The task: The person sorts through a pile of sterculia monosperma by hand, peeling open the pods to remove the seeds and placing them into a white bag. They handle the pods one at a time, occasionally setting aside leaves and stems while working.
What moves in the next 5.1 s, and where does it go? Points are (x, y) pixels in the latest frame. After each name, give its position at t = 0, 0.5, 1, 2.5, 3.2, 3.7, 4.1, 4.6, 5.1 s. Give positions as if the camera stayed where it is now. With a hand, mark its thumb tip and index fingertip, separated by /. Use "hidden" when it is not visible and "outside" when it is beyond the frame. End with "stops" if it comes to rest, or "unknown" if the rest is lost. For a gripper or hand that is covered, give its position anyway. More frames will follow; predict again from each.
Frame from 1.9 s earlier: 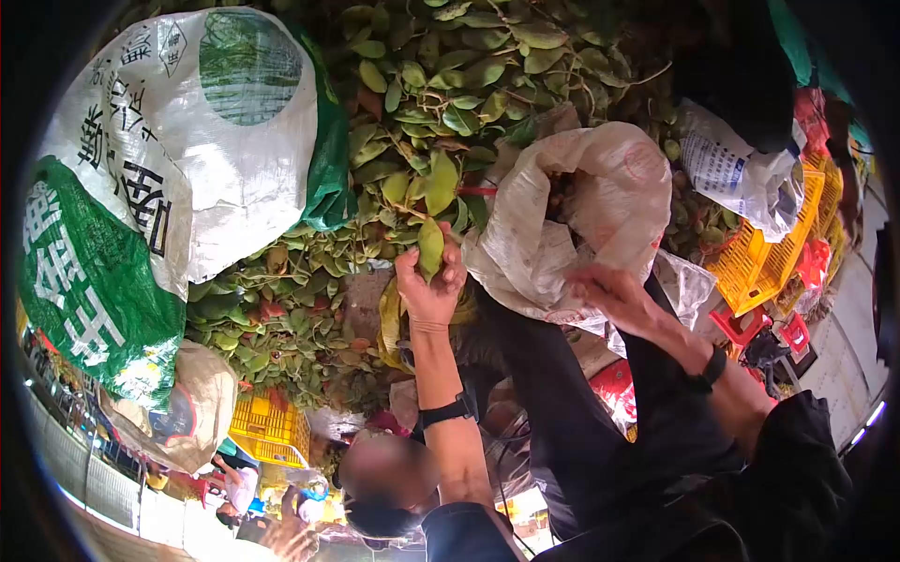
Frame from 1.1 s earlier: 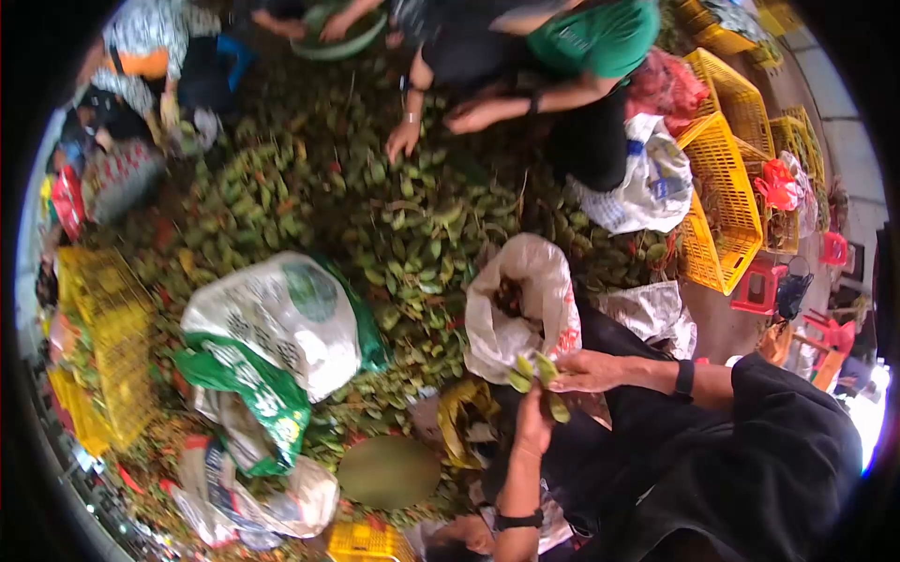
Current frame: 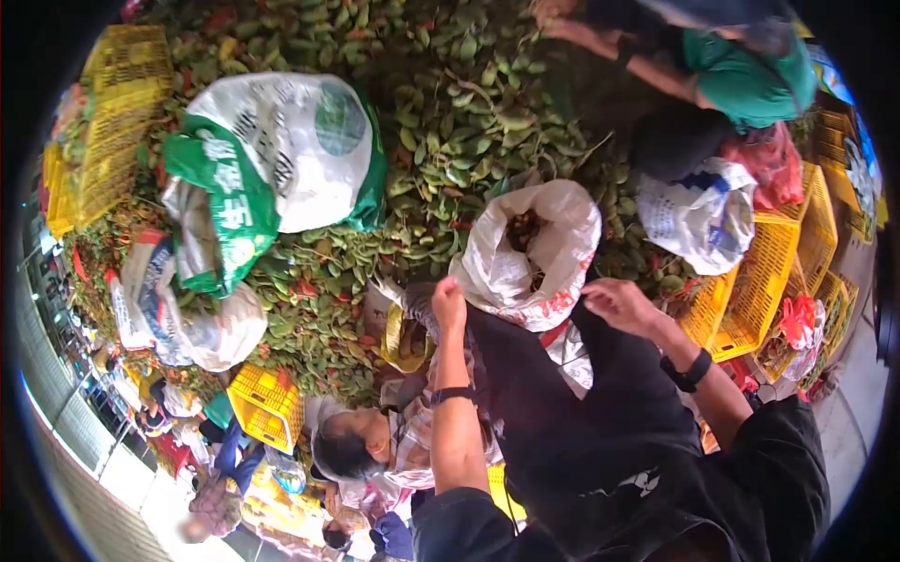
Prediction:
small green-brown pod: hidden hidden (444, 232) (516, 270) (516, 270) (513, 277) (522, 275) (544, 263) (540, 264)
left hand: (456, 287)/(453, 279) (429, 211)/(425, 200) (450, 231)/(449, 224) (508, 267)/(511, 262) (509, 263)/(514, 265) (511, 270)/(515, 270) (523, 281)/(517, 260) (541, 266)/(537, 256) (532, 259)/(523, 243)
right hand: (593, 306)/(586, 293) (527, 295)/(524, 287) (482, 250)/(481, 237) (521, 274)/(526, 271) (528, 263)/(523, 254) (517, 279)/(523, 277) (529, 266)/(534, 268) (543, 266)/(549, 261) (549, 265)/(550, 261)

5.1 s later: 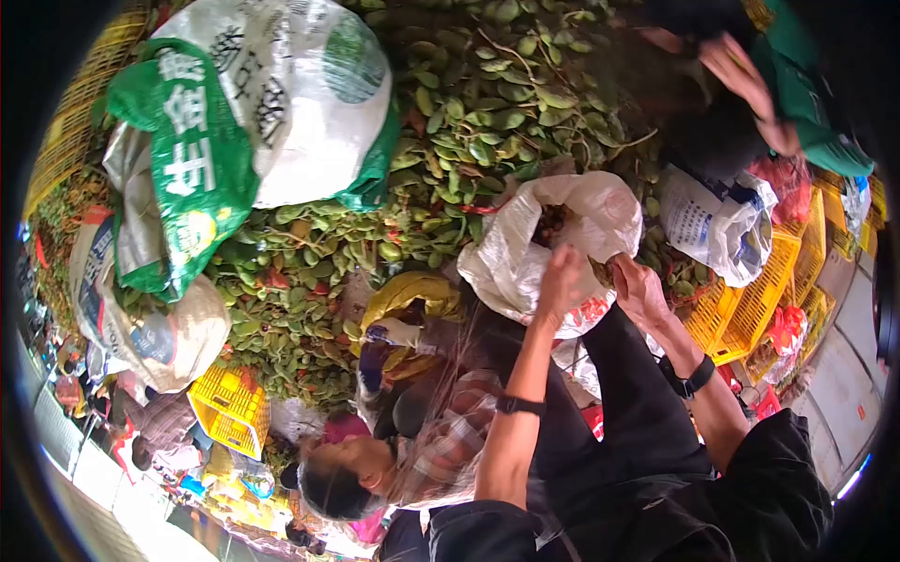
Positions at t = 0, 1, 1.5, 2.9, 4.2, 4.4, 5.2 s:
small dark green pod: hidden hidden hidden (599, 270) (564, 274) (566, 281) hidden
left hand: (585, 262)/(568, 241) (424, 209)/(418, 193) (428, 123)/(411, 114) (601, 272)/(598, 248) (428, 218)/(425, 202) (421, 218)/(420, 201) (610, 292)/(576, 255)
right hand: (616, 273)/(615, 268) (556, 264)/(557, 242) (582, 274)/(581, 264) (609, 266)/(606, 262) (548, 273)/(549, 278) (552, 283)/(555, 286) (612, 276)/(606, 283)

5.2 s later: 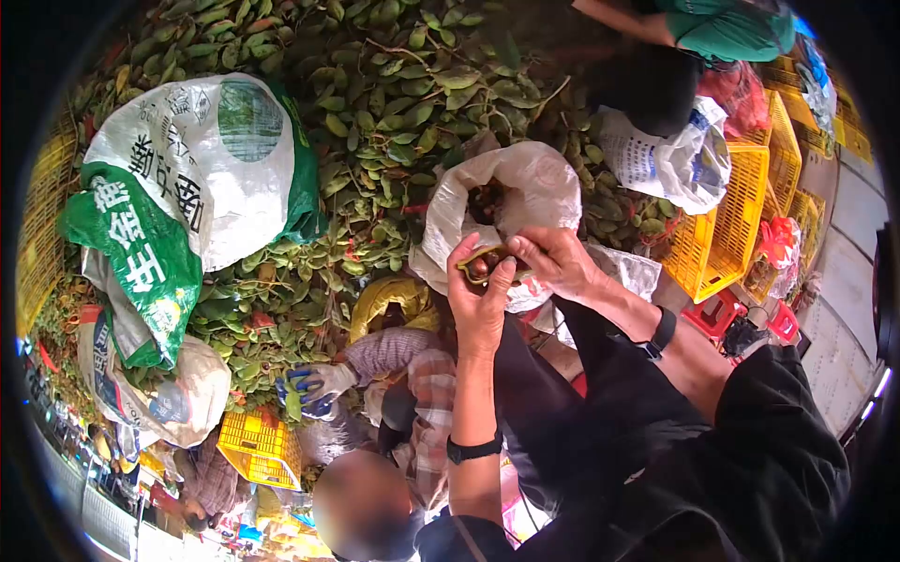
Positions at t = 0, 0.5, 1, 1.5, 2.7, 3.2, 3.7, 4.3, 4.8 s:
white woven sack with red print: (499, 218) (499, 218) (499, 218) (499, 218) (499, 218) (499, 218) (501, 223) (586, 244) (582, 291)
green pod with brown seeds: (485, 264) (568, 329) (609, 403) (599, 399) (262, 500) hidden hidden hidden hidden
left hand: (510, 266)/(475, 238) (584, 309)/(562, 293) (617, 410)/(600, 369) (595, 380)/(592, 367) (296, 523)/(245, 479) (89, 374)/(70, 383) (466, 241)/(435, 232) (588, 331)/(586, 321) (569, 350)/(558, 335)
right hand: (511, 248)/(514, 255) (604, 349)/(620, 333) (633, 435)/(631, 404) (629, 433)/(637, 399) outside/(193, 480) (447, 355)/(447, 316) (558, 218)/(570, 207) (680, 299)/(668, 284) (698, 356)/(689, 334)

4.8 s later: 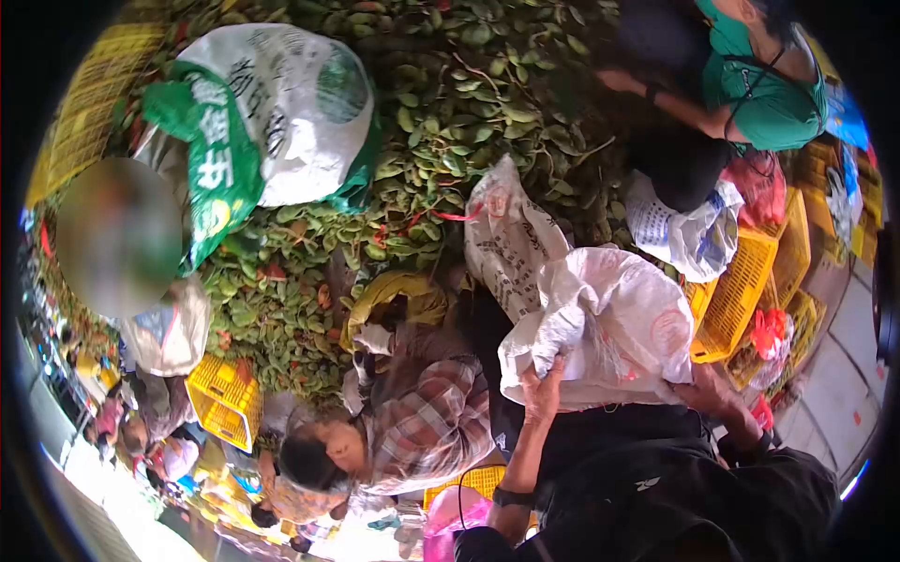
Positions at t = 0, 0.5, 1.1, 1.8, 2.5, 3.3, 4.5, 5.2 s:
white woven sack with red print: (584, 309) (600, 305) (532, 263) (517, 260) (546, 247) (536, 232) stops
bunch of green pods and leaves: hidden hidden hidden hidden hidden (443, 224) (453, 228) (443, 186)
left hand: (561, 357)/(553, 345) (574, 362)/(554, 356) (508, 326)/(503, 303) (426, 264)/(424, 266) (499, 288)/(487, 278) (401, 237)/(394, 245) (406, 238)/(405, 239) (427, 192)/(429, 185)
right hand: (671, 382)/(666, 362) (693, 355)/(692, 336) (522, 184)/(504, 149) (563, 278)/(567, 252) (586, 247)/(583, 227) (463, 192)/(458, 199) (468, 208)/(483, 208) (460, 185)/(450, 185)

